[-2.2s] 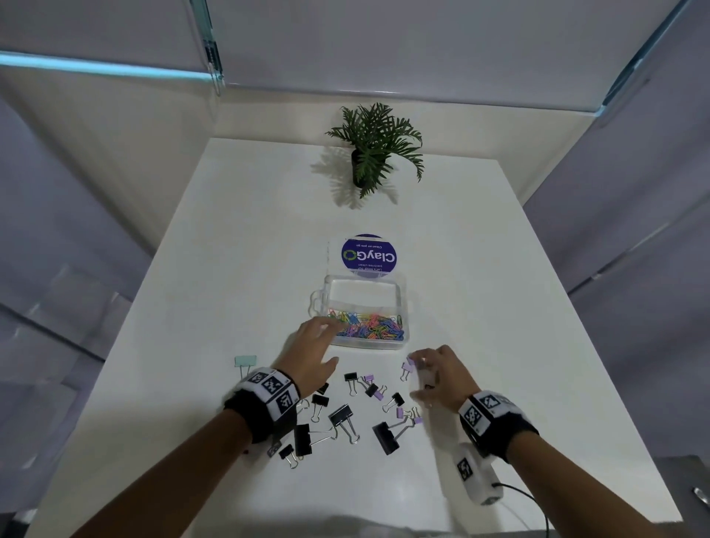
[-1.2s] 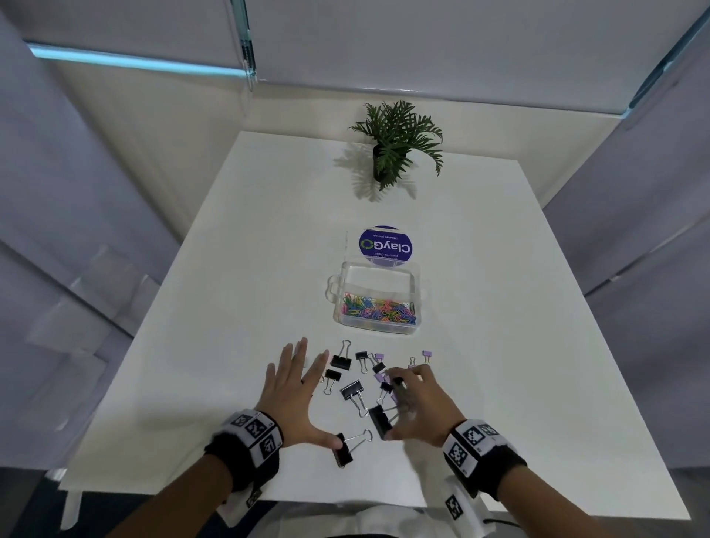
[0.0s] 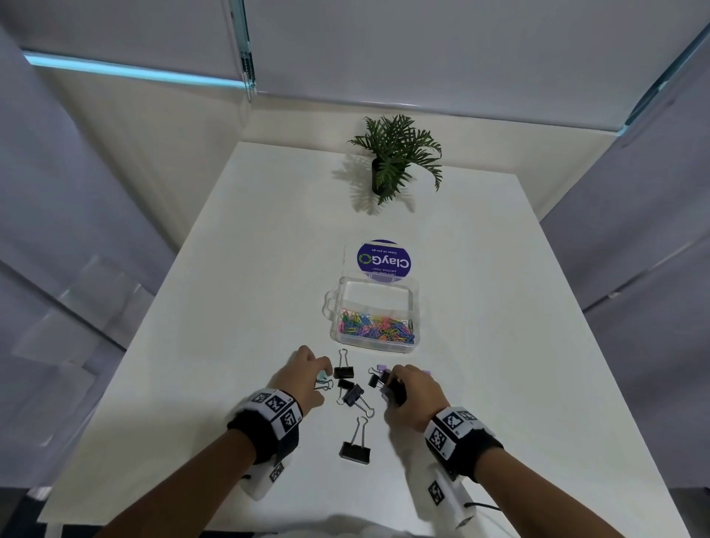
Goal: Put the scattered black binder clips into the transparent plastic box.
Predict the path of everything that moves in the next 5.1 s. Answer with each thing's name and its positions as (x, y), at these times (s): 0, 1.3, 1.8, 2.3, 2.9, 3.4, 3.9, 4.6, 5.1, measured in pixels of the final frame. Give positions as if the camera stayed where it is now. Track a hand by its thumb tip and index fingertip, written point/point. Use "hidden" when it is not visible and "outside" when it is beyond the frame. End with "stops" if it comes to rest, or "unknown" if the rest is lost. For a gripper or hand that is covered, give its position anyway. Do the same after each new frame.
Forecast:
large black binder clip: (396, 392) (401, 283) (400, 301) stops
large black binder clip: (354, 396) (354, 396) (354, 396) (354, 396) (355, 393) (352, 394) (357, 346) hidden hidden
mint green binder clip: (323, 377) hidden (382, 292) stops
small black binder clip: (374, 380) (374, 380) (374, 380) (374, 380) (375, 384) (380, 396) stops
small black binder clip: (415, 381) (415, 381) (415, 381) (415, 381) (400, 395) hidden hidden hidden hidden
left hand: (315, 394)/(329, 373) (363, 283)/(380, 268) (357, 280)/(368, 265) (354, 371)/(339, 342) (358, 402)/(357, 370) (344, 406)/(349, 385) (354, 356)/(359, 338) (370, 273)/(378, 271) (370, 319)/(356, 317)
right hand: (386, 402)/(391, 391) (394, 279)/(401, 272) (422, 292)/(416, 289) (413, 393)/(414, 366) (380, 427)/(371, 371) (392, 404)/(385, 386) (391, 403)/(392, 393) (398, 396)/(403, 394) (402, 351)/(402, 352)

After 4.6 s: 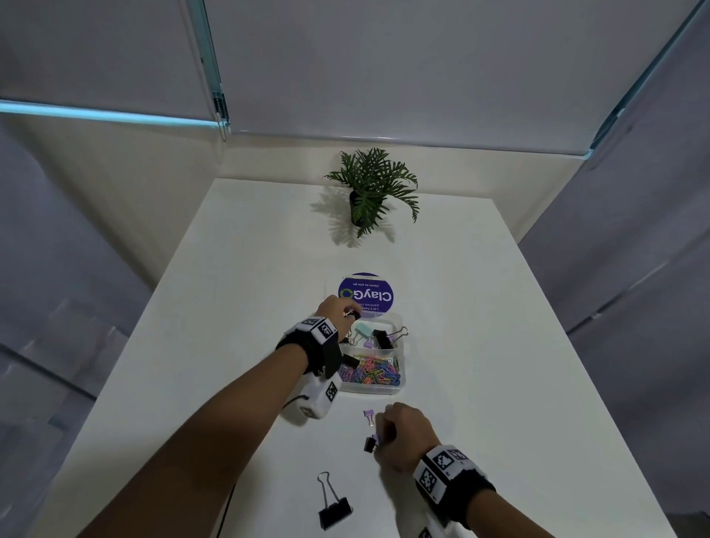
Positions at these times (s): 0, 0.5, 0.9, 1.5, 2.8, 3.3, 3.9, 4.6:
large black binder clip: (335, 512) (335, 512) (335, 512) (335, 512) (335, 512) (339, 502) (350, 335) hidden
left hand: (350, 313)/(359, 310) (352, 362)/(338, 361) (359, 366)/(339, 354) (360, 358)/(339, 355) (357, 476)/(353, 458) (334, 512)/(340, 486) (351, 342)/(351, 323) (362, 423)/(370, 421)
right hand: (385, 446)/(390, 445) (386, 397)/(386, 400) (375, 324)/(376, 323) (387, 325)/(373, 318) (373, 446)/(371, 427) (391, 450)/(395, 434) (389, 445)/(398, 440) (394, 414)/(396, 408)

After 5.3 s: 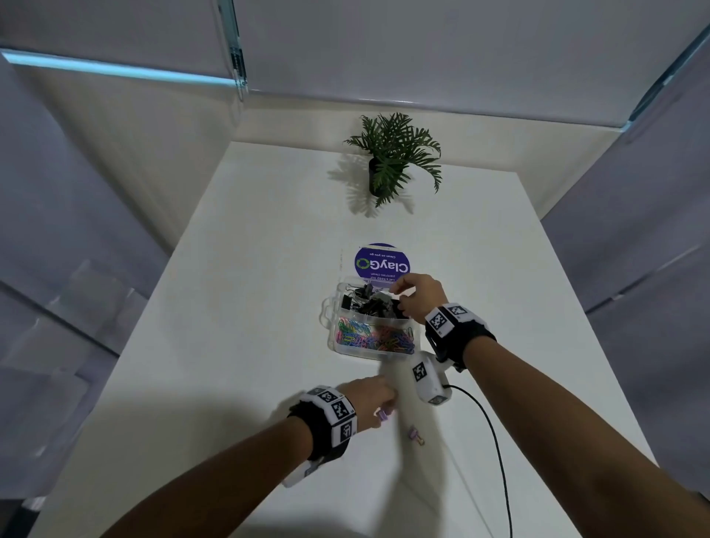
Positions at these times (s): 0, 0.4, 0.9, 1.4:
small purple binder clip: (382, 415) (371, 360) (360, 287) hidden
left hand: (376, 415)/(384, 410) (371, 366)/(374, 362) (361, 288)/(362, 285) (352, 329)/(364, 305)
right hand: (408, 299)/(393, 295) (418, 373)/(406, 371) (410, 432)/(413, 427) (407, 299)/(408, 299)

